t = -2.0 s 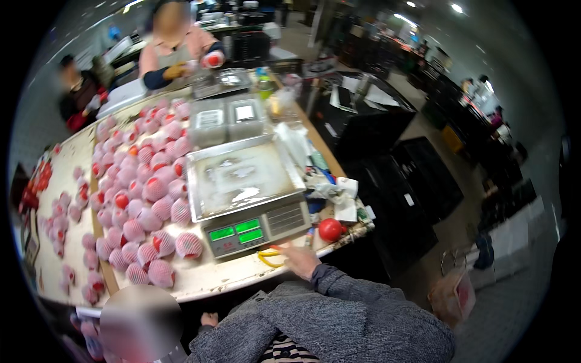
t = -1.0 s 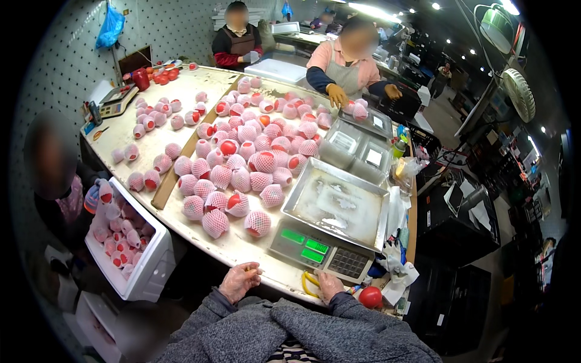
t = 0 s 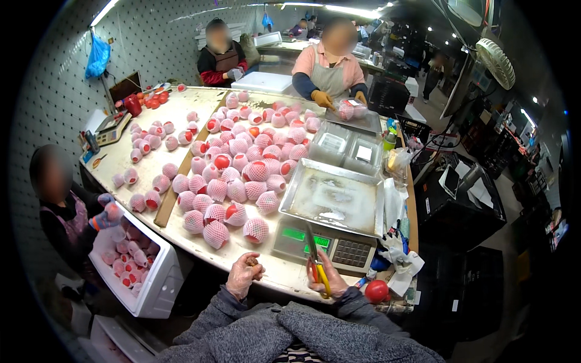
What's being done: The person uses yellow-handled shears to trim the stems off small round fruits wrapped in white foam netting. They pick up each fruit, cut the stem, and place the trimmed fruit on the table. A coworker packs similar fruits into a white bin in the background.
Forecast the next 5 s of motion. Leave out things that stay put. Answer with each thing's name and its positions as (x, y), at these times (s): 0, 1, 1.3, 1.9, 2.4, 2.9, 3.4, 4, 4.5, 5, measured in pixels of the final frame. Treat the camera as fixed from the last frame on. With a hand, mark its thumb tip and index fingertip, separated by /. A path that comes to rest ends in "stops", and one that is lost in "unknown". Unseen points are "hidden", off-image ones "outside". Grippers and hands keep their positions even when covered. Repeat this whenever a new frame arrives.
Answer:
yellow-handled shears: (316, 260) (300, 273) (299, 280) (291, 255) (292, 265) (291, 274) (291, 276) (287, 275) (287, 280) (290, 285)
small yellow-brown fruit: (251, 261) (266, 253) (265, 260) (262, 222) (258, 239) (257, 247) (256, 250) (253, 252) (251, 257) (253, 258)
left hand: (261, 266)/(258, 256) (273, 259)/(274, 249) (270, 265)/(272, 257) (268, 225)/(271, 224) (262, 245)/(266, 243) (259, 251)/(262, 252) (258, 253)/(263, 254) (255, 255)/(260, 258) (252, 259)/(253, 266) (251, 261)/(252, 268)
right hand: (309, 286)/(315, 251) (304, 281)/(301, 262) (304, 288)/(300, 270) (288, 267)/(287, 248) (294, 270)/(290, 252) (293, 280)/(290, 264) (293, 283)/(289, 267) (291, 283)/(286, 265) (288, 288)/(285, 272) (290, 293)/(285, 277)

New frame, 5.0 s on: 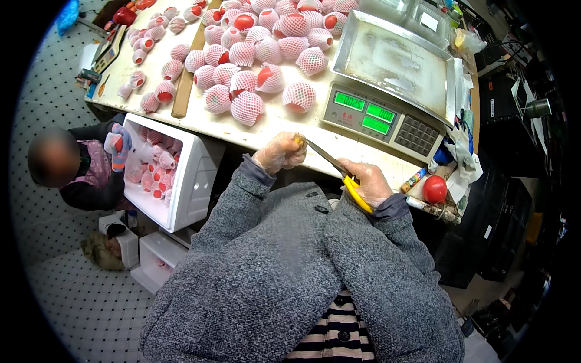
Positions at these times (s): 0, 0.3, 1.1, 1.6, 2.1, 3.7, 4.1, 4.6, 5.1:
yellow-handled shears: (345, 174) (347, 171) (344, 177) (347, 175) (346, 179) (350, 165) (351, 159) (353, 163) (356, 171)
small yellow-brown fruit: (299, 140) (301, 141) (305, 142) (305, 144) (306, 152) (309, 136) (316, 129) (318, 132) (319, 136)
left hand: (297, 144)/(297, 153) (300, 143)/(298, 154) (302, 151)/(305, 151) (302, 156)/(305, 157) (305, 159)/(301, 159) (313, 145)/(319, 140) (309, 129)/(324, 128) (311, 127)/(326, 124) (316, 129)/(328, 129)
right hand: (344, 183)/(338, 162) (347, 179)/(341, 158) (343, 188)/(338, 166) (349, 183)/(344, 161) (346, 191)/(340, 169) (347, 174)/(348, 151) (348, 168)/(350, 147) (355, 172)/(355, 151) (356, 177)/(355, 158)

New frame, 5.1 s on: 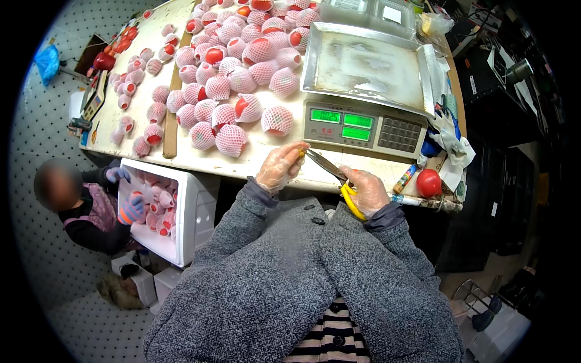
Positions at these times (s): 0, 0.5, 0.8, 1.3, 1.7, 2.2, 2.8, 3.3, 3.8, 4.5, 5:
yellow-handled shears: (344, 181) (345, 180) (341, 183) (348, 189) (368, 193) (359, 188) (336, 178) (325, 169) (324, 168) (329, 160) (337, 173)
small yellow-brown fruit: (300, 154) (304, 151) (303, 152) (320, 156) (355, 158) (333, 153) (291, 161) hidden hidden hidden (284, 143)
left hand: (296, 148)/(308, 146) (299, 147)/(309, 144) (297, 149)/(308, 145) (317, 148)/(328, 151) (354, 153)/(361, 155) (331, 147)/(339, 139) (288, 160)/(291, 147) (281, 151)/(286, 161) (278, 151)/(290, 151) (282, 146)/(291, 145) (288, 150)/(289, 134)
right hand: (345, 187)/(341, 168) (347, 186)/(344, 166) (341, 191)/(338, 173) (349, 196)/(350, 178) (368, 200)/(375, 182) (359, 196)/(362, 178) (334, 183)/(330, 167) (324, 174)/(319, 154) (322, 177)/(320, 153) (327, 171)/(326, 149) (337, 179)/(332, 158)

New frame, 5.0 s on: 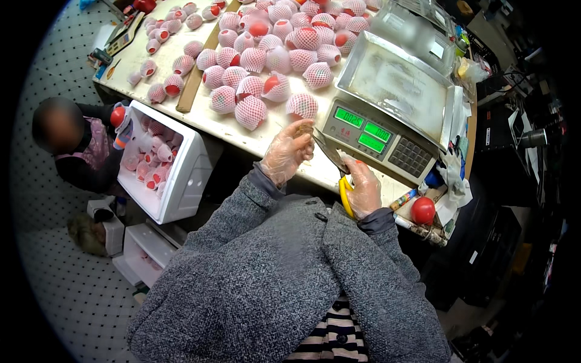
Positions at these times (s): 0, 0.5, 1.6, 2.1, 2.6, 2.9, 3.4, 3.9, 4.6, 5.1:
yellow-handled shears: (345, 172) (340, 173) (338, 183) (337, 186) (336, 185) (337, 184) (339, 184) (341, 187) stops
small yellow-brown fruit: (306, 129) (305, 141) (306, 142) (305, 144) (306, 144) (307, 142) (309, 146) (310, 147) stops
left hand: (308, 136)/(313, 122) (309, 149)/(312, 135) (302, 146)/(311, 142) (300, 147)/(310, 144) (301, 146)/(313, 144) (304, 146)/(316, 142) (306, 147)/(317, 145) (309, 148)/(318, 149) (311, 149)/(322, 147) (312, 150)/(320, 143)
right hand: (343, 179)/(346, 157) (341, 182)/(341, 160) (336, 191)/(335, 168) (331, 200)/(328, 181) (332, 196)/(331, 174) (337, 190)/(337, 168) (338, 192)/(339, 169) (340, 193)/(341, 172) (339, 200)/(339, 178) (338, 200)/(339, 178)

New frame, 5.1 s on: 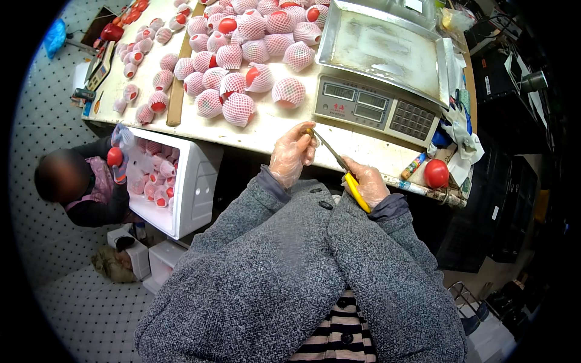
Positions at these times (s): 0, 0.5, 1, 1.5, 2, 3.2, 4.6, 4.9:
small yellow-brown fruit: (309, 132) (308, 131) (308, 129) (307, 132) (312, 142) (307, 139) (291, 147) (292, 146)
left hand: (307, 134)/(314, 125) (307, 135)/(313, 123) (307, 134)/(314, 122) (310, 139)/(319, 134) (309, 146)/(319, 151) (304, 142)/(309, 151) (293, 156)/(294, 151) (295, 155)/(296, 151)
right hand: (345, 180)/(342, 157) (348, 176)/(345, 154) (344, 182)/(343, 159) (353, 170)/(350, 146) (348, 175)/(344, 155) (347, 179)/(340, 157) (340, 185)/(330, 166) (339, 178)/(331, 159)

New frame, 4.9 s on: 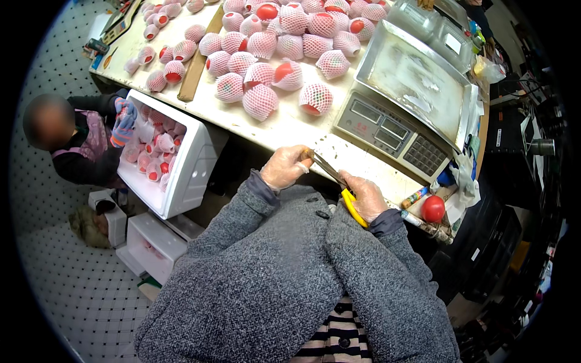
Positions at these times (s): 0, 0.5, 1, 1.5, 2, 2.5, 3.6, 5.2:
left hand: (310, 163)/(311, 159) (314, 161)/(315, 158) (317, 161)/(317, 158) (318, 160)/(317, 155) (317, 159)/(317, 154) (318, 159)/(321, 156) (319, 160)/(322, 155) (314, 156)/(319, 141)
right hand: (345, 194)/(341, 174) (345, 195)/(343, 175) (347, 195)/(345, 179) (349, 199)/(346, 187) (346, 199)/(345, 177) (347, 203)/(344, 181) (351, 198)/(348, 181) (353, 195)/(350, 175)

